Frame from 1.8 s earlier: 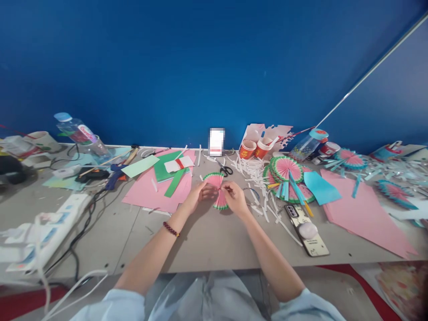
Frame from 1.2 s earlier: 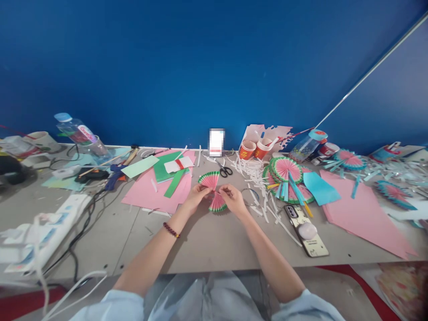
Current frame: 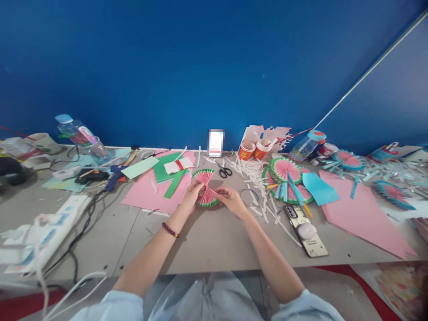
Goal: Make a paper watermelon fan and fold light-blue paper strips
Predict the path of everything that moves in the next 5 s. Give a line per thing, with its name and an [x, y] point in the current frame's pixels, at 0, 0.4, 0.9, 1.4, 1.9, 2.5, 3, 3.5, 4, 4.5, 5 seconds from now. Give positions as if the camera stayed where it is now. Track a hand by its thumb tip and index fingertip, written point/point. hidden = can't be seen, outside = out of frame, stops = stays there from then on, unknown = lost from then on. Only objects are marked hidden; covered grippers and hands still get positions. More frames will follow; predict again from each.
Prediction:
pink and green pleated paper fan: [206, 187] [206, 187] [213, 194] [214, 195] [212, 192] [211, 191] [211, 190] [211, 191] [211, 191] [212, 192] [212, 187]
left hand: [206, 182]/[203, 185] [206, 182]/[205, 183] [213, 189]/[212, 190] [214, 191]/[213, 190] [211, 188]/[211, 188] [212, 189]/[211, 185] [212, 188]/[212, 186] [212, 189]/[212, 188] [212, 189]/[212, 188] [212, 190]/[212, 189] [206, 183]/[201, 177]
right hand: [215, 195]/[214, 192] [217, 193]/[215, 194] [223, 189]/[222, 182] [225, 188]/[223, 185] [225, 188]/[222, 190] [222, 190]/[218, 187] [222, 190]/[220, 189] stops

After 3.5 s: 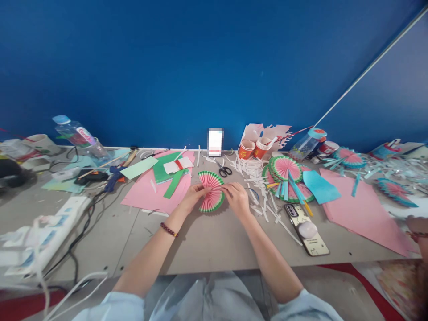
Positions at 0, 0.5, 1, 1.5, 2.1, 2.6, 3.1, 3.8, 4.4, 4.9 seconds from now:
left hand: [212, 189]/[212, 187] [212, 189]/[212, 187] [212, 189]/[212, 189] [206, 183]/[200, 176] [210, 190]/[212, 188] [207, 189]/[209, 190] [205, 188]/[207, 190] [205, 189]/[207, 191] [206, 186]/[207, 182] [206, 181]/[206, 175]

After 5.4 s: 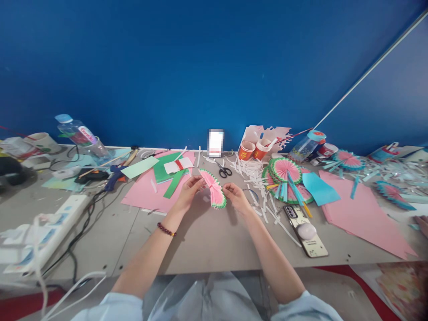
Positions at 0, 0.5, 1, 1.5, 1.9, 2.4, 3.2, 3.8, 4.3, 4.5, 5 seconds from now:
pink and green pleated paper fan: [215, 188] [212, 184] [209, 189] [209, 193] stops
roll of white double-sided tape: [251, 197] [251, 197] [251, 197] [251, 197] [251, 197] [251, 197] [253, 198] [242, 172] [260, 176] [236, 175] [218, 190]
left hand: [204, 180]/[204, 180] [203, 179]/[198, 174] [209, 186]/[203, 176] [211, 190]/[203, 178] [208, 191]/[201, 178] [205, 185]/[206, 184] [203, 185]/[205, 179] [208, 187]/[211, 181] [210, 190]/[214, 184] [212, 190]/[213, 179] [217, 195]/[215, 180]
right hand: [222, 189]/[224, 190] [228, 186]/[225, 186] [223, 189]/[221, 183] [226, 187]/[226, 180] [229, 185]/[227, 180] [225, 192]/[221, 188] [254, 197]/[251, 197] [248, 175]/[248, 175] [257, 174]/[255, 173] [242, 177]/[241, 176] [224, 198]/[218, 188]

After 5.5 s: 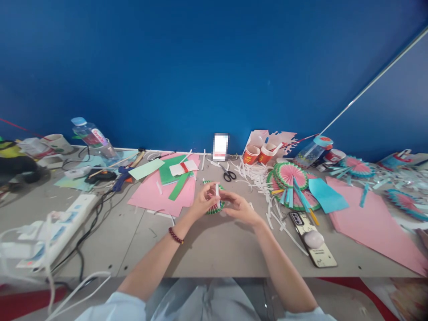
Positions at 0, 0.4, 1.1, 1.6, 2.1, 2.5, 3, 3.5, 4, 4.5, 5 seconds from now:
roll of white double-sided tape: [218, 195] [217, 194] [224, 199] [218, 194] [219, 195] [224, 193] [225, 189] [230, 194] [232, 194] [234, 193] [236, 192]
left hand: [220, 196]/[219, 184] [212, 187]/[215, 184] [218, 194]/[220, 190] [217, 191]/[217, 193] [216, 193]/[215, 181] [222, 202]/[227, 191] [217, 196]/[222, 192] [215, 192]/[216, 192] [213, 195]/[214, 196] [213, 192]/[214, 193] [214, 192]/[216, 192]
right hand: [223, 211]/[219, 191] [219, 205]/[218, 204] [229, 197]/[221, 198] [222, 207]/[219, 202] [224, 201]/[221, 199] [225, 198]/[223, 192] [224, 201]/[221, 187] [227, 196]/[225, 196] [229, 198]/[226, 198] [230, 193]/[229, 195] [233, 194]/[229, 191]

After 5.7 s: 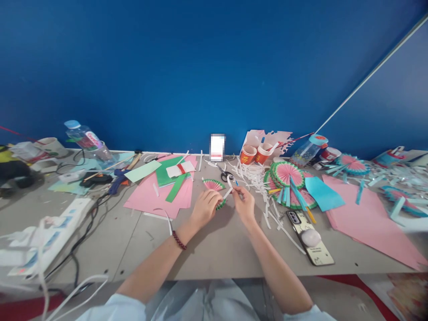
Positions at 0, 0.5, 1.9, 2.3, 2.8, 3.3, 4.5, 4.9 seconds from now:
roll of white double-sided tape: [233, 185] [235, 184] [248, 181] [244, 188] stops
short white strip of tape: [227, 194] [223, 191] [237, 207] [223, 199] [220, 192] hidden hidden hidden
left hand: [218, 200]/[222, 202] [213, 194]/[216, 195] [230, 219]/[241, 217] [221, 199]/[221, 191] [216, 195]/[213, 185] [214, 198]/[215, 189] [216, 194]/[218, 190] [216, 193]/[217, 190]
right hand: [235, 190]/[231, 189] [233, 191]/[230, 191] [247, 184]/[245, 183] [237, 189]/[233, 186] [229, 194]/[228, 195] [231, 190]/[231, 187] [230, 194]/[225, 196] [226, 196]/[222, 199]

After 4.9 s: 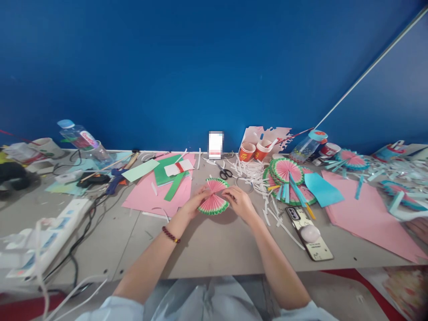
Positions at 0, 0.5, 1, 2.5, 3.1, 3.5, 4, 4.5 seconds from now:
left hand: [214, 191]/[216, 188] [215, 192]/[216, 188] [217, 193]/[217, 187] [219, 195]/[218, 188] [219, 199]/[219, 193] [220, 198]/[218, 199] [216, 199]/[213, 205] [213, 196]/[211, 201]

